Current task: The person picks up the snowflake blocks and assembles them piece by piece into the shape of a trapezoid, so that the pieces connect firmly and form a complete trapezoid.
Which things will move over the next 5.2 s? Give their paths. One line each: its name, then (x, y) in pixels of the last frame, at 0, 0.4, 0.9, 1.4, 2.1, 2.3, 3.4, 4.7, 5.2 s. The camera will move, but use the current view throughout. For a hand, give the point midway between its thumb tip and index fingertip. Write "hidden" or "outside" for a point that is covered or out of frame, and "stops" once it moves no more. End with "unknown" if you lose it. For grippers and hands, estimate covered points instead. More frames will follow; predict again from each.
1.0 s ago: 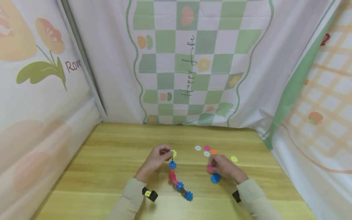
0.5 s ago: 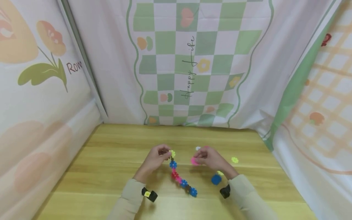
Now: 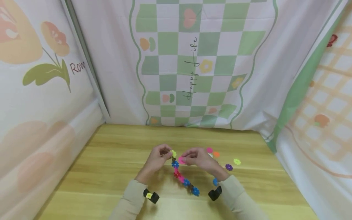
multicolored snowflake block chain: (180, 177) (181, 178) (181, 178) (183, 179) (186, 178) (185, 180) (185, 173) stops
blue snowflake block: (218, 180) (218, 180) (218, 180) (218, 180) (218, 180) (218, 180) (214, 176) (185, 157) (185, 157)
left hand: (180, 153) (181, 154) (180, 155) (181, 156) (190, 159) (189, 161) (188, 157) stops
right hand: (189, 158) (186, 158) (185, 157) (186, 156) (193, 155) (206, 156) (219, 177) (192, 159) (192, 159)

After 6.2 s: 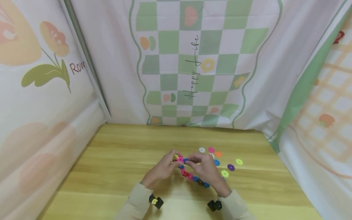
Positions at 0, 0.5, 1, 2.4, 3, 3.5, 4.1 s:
multicolored snowflake block chain: (188, 175) (187, 177) (188, 175) (187, 169) (190, 169) (191, 169) (192, 171)
light blue snowflake block: (217, 163) (217, 163) hidden (201, 156) (191, 157) (190, 159) (190, 161)
right hand: (193, 162) (191, 161) (204, 159) (209, 154) (201, 156) (200, 157) (199, 158)

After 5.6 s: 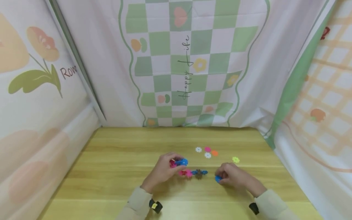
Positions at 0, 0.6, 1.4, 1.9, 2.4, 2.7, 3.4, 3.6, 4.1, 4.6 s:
blue snowflake block: (218, 178) (209, 167) (191, 163) (190, 163) (188, 163) (187, 162) stops
yellow snowflake block: (221, 173) (221, 173) (221, 173) (221, 173) (221, 173) (221, 173) (222, 173) (222, 174) (206, 162) (194, 160)
right hand: (224, 180) (218, 167) (200, 163) (197, 163) (195, 163) (214, 160) (229, 173) (228, 172) (213, 160) (202, 158)

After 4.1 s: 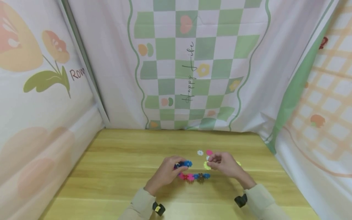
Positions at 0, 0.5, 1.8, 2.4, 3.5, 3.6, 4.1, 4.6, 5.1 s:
blue snowflake block: (189, 164) (188, 163) (183, 164) (180, 161) stops
yellow snowflake block: (207, 165) (196, 163) (188, 164) (186, 159) stops
white snowflake block: (200, 153) (200, 153) (200, 153) (200, 153) (194, 154) (193, 155) (188, 157) stops
right hand: (215, 163) (204, 160) (198, 159) (209, 151) (201, 153) (200, 154) (196, 157) (196, 158) (214, 152)

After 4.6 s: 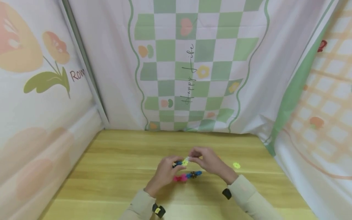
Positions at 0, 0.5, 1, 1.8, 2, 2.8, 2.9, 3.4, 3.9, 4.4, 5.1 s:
multicolored snowflake block chain: (181, 178) (182, 179) (182, 179) (182, 179) (182, 179) (180, 176) (181, 178) (184, 176) (182, 179) (180, 184) (179, 187)
white snowflake block: (187, 159) (189, 158) (187, 157) (188, 158) (189, 159) (189, 161) (190, 160) (188, 161) (180, 158) (179, 159) hidden
white snowflake block: (209, 160) (209, 160) (208, 160) (200, 154) (196, 155) (194, 159) (193, 159) (191, 159) (184, 155) (183, 156) (184, 159)
left hand: (193, 164) (192, 162) (192, 162) (192, 163) (193, 163) (192, 164) (193, 164) (195, 163) (192, 156) (192, 157) (194, 159)
right hand: (196, 159) (213, 154) (215, 160) (208, 152) (205, 152) (201, 155) (201, 155) (198, 155) (204, 146) (216, 152) (217, 153)

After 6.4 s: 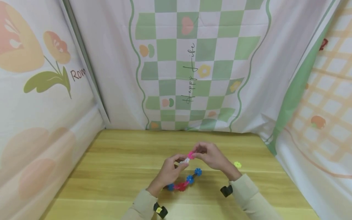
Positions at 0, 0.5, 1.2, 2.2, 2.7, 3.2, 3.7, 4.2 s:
multicolored snowflake block chain: (181, 186) (180, 186) (181, 191) (178, 194) (179, 199) (185, 197) (186, 198) (189, 198)
pink snowflake block: hidden hidden hidden (165, 200) (166, 204) (175, 204) (175, 204) (180, 205)
blue snowflake block: hidden hidden (170, 186) (167, 191) (167, 195) (175, 196) (175, 196) (179, 198)
light blue snowflake block: hidden hidden hidden (168, 185) (169, 189) (175, 189) (176, 190) (180, 191)
blue snowflake block: hidden hidden hidden (170, 180) (170, 183) (175, 182) (176, 183) (180, 184)
yellow snowflake block: hidden hidden hidden (172, 173) (172, 177) (176, 176) (177, 176) (180, 177)
white snowflake block: (186, 160) (185, 160) hidden hidden (174, 163) (176, 163) (177, 163) (179, 164)
pink snowflake block: (191, 156) (188, 157) (187, 156) (177, 155) (174, 157) (176, 157) stops
orange snowflake block: (217, 159) (217, 159) (217, 159) (209, 157) (191, 159) (181, 163) stops
left hand: (196, 161) (195, 160) (194, 158) (186, 158) (182, 158) (183, 157) (185, 158) (185, 160)
right hand: (199, 154) (197, 156) (225, 152) (216, 158) (198, 162) (189, 166) stops

